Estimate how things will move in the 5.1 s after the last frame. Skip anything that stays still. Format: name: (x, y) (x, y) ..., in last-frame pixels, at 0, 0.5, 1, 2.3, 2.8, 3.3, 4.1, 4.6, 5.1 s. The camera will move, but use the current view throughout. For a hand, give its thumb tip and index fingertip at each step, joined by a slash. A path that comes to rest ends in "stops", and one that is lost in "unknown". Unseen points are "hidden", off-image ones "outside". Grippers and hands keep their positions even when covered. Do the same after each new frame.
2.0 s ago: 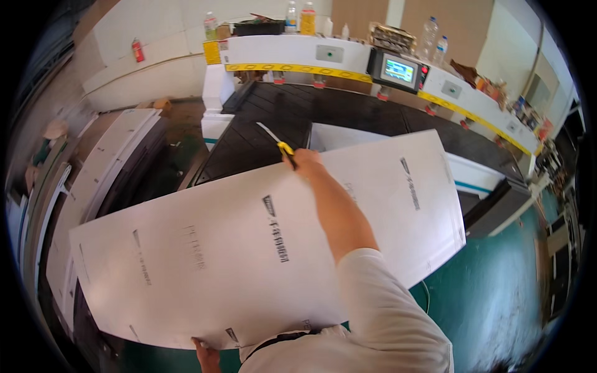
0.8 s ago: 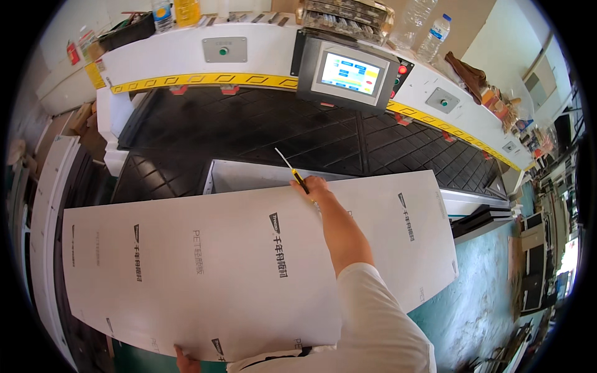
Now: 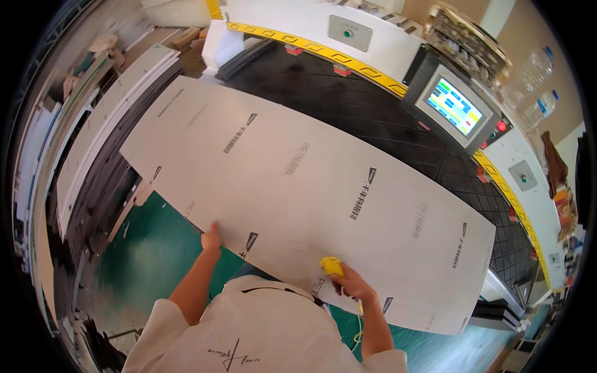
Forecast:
large white printed panel: (312, 210) (332, 200) stops
yellow air blow gun with hose: (331, 267) (332, 255) (200, 177) (196, 134) (210, 154) (195, 205) (285, 327) (327, 223) (366, 190)
left hand: (215, 223)/(208, 229) (243, 222)/(237, 206) (144, 151)/(136, 147) (201, 83)/(203, 76) (207, 117)/(215, 103) (205, 155)/(208, 138) (275, 224)/(285, 207) (296, 126)/(293, 110) (352, 155)/(353, 136)
right hand: (338, 271)/(337, 267) (325, 264)/(326, 260) (196, 185)/(199, 183) (194, 134)/(198, 137) (202, 157)/(206, 160) (186, 211)/(192, 214) (272, 320)/(274, 320) (312, 224)/(315, 226) (357, 193)/(358, 196)

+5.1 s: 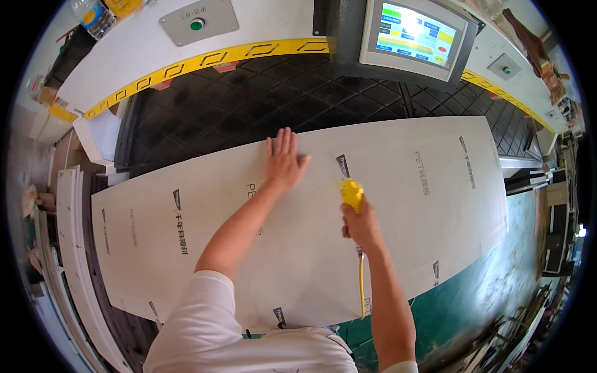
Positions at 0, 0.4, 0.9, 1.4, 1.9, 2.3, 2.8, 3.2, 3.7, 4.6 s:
yellow air blow gun with hose: (352, 193) (387, 191) (433, 228) (426, 281) (465, 304) (457, 291) (465, 208) (495, 187) (503, 224) (504, 285)
left hand: (306, 154)/(292, 131) (347, 182)/(347, 164) (374, 153)/(372, 130) (392, 208)/(397, 185) (426, 279)/(431, 260) (406, 221)/(396, 203) (401, 147)/(385, 129) (454, 135)/(447, 115) (485, 135)/(484, 119) (492, 249)/(500, 234)
right hand: (346, 205)/(347, 205) (380, 203)/(381, 200) (421, 239)/(421, 239) (421, 291)/(424, 283) (457, 313)/(461, 307) (459, 299)/(458, 293) (467, 217)/(466, 212) (493, 190)/(491, 193) (501, 225)/(499, 226) (501, 289)/(499, 288)

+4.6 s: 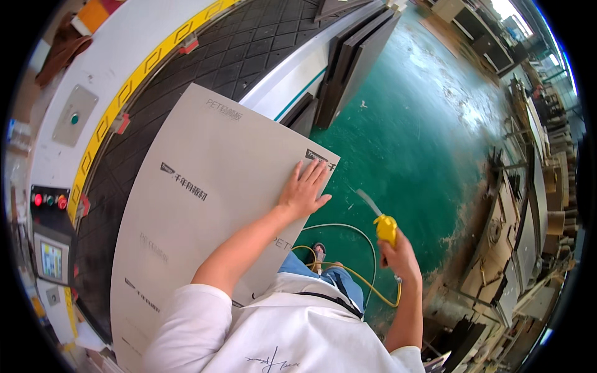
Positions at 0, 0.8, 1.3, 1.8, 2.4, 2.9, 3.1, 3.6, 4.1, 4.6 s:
yellow air blow gun with hose: (386, 228) (292, 304) (185, 336) (175, 364) (172, 362) (174, 367) outside (216, 372) (290, 295) (339, 311)
small metal scraper blade: hidden hidden hidden hidden hidden (166, 301) (175, 282) (198, 254) (263, 176) (209, 113)
left hand: (328, 195)/(325, 167) (219, 337)/(204, 338) (202, 362)/(192, 363) (185, 363)/(179, 362) (184, 366)/(176, 363) (189, 371)/(184, 370) outside (224, 369)/(223, 369) (306, 298)/(296, 304) (341, 300)/(334, 302)
right hand: (380, 242)/(380, 238) (302, 312)/(302, 307) (191, 342)/(192, 339) (133, 343)/(128, 335) unknown

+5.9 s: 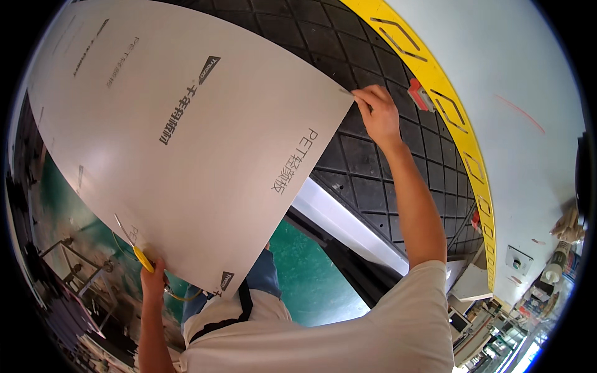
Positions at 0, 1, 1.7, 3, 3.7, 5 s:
yellow air blow gun with hose: (143, 258) (141, 257) (143, 258) (146, 247) stops
small metal scraper blade: (349, 92) (324, 123) (312, 151) (286, 191) (275, 208) (235, 293)
left hand: (159, 257)/(160, 264) (158, 255)/(160, 262) (159, 253)/(164, 260) (164, 247)/(169, 252) (164, 246)/(171, 249) (167, 253)/(170, 258)
right hand: (359, 96)/(357, 91) (333, 135)/(331, 134) (319, 156)/(315, 156) (293, 205)/(294, 201) (284, 220)/(284, 214) (239, 300)/(241, 295)

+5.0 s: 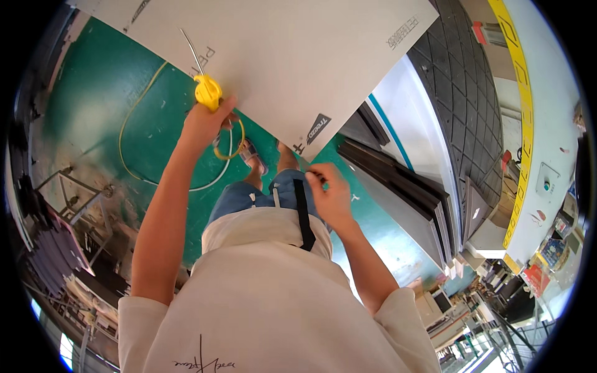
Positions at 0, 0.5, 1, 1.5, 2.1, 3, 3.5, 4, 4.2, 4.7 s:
yellow air blow gun with hose: (208, 92) (158, 158) (137, 147) (165, 18) outside hidden hidden hidden hidden hidden
small metal scraper blade: (306, 166) (349, 130) (302, 94) (366, 13) outside (443, 37) outside outside outside outside
left hand: (233, 101)/(227, 115) (162, 165)/(155, 156) (128, 154)/(119, 149) (155, 20)/(145, 26) outside outside outside stops
right hand: (310, 175)/(313, 170) (347, 139)/(348, 138) (298, 98)/(298, 101) (364, 15)/(365, 21) outside (441, 35)/(443, 39) outside outside outside outside

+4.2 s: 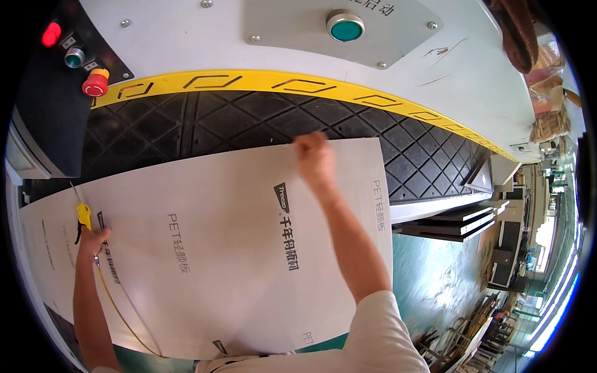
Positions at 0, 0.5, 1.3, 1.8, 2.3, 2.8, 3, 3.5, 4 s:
yellow air blow gun with hose: (84, 215) (83, 216) (84, 215) (84, 217) (94, 208) (69, 259) (62, 282) (56, 276) (54, 295)
small metal scraper blade: (296, 142) (270, 143) (373, 137) (307, 141) (228, 149) (287, 138) (276, 141) (247, 150) (217, 160)
left hand: (106, 230)/(87, 225) (104, 230)/(87, 223) (106, 231)/(87, 225) (109, 231)/(85, 226) (117, 233)/(93, 218) (83, 272)/(73, 262) (74, 287)/(67, 284) (68, 285)/(59, 277) (62, 300)/(58, 298)
right hand: (307, 141)/(306, 141) (288, 149)/(286, 149) (368, 138)/(369, 136) (317, 136)/(317, 134) (231, 147)/(231, 149) (281, 138)/(287, 134) (307, 141)/(315, 139) (93, 181)/(92, 181) (208, 158)/(217, 158)

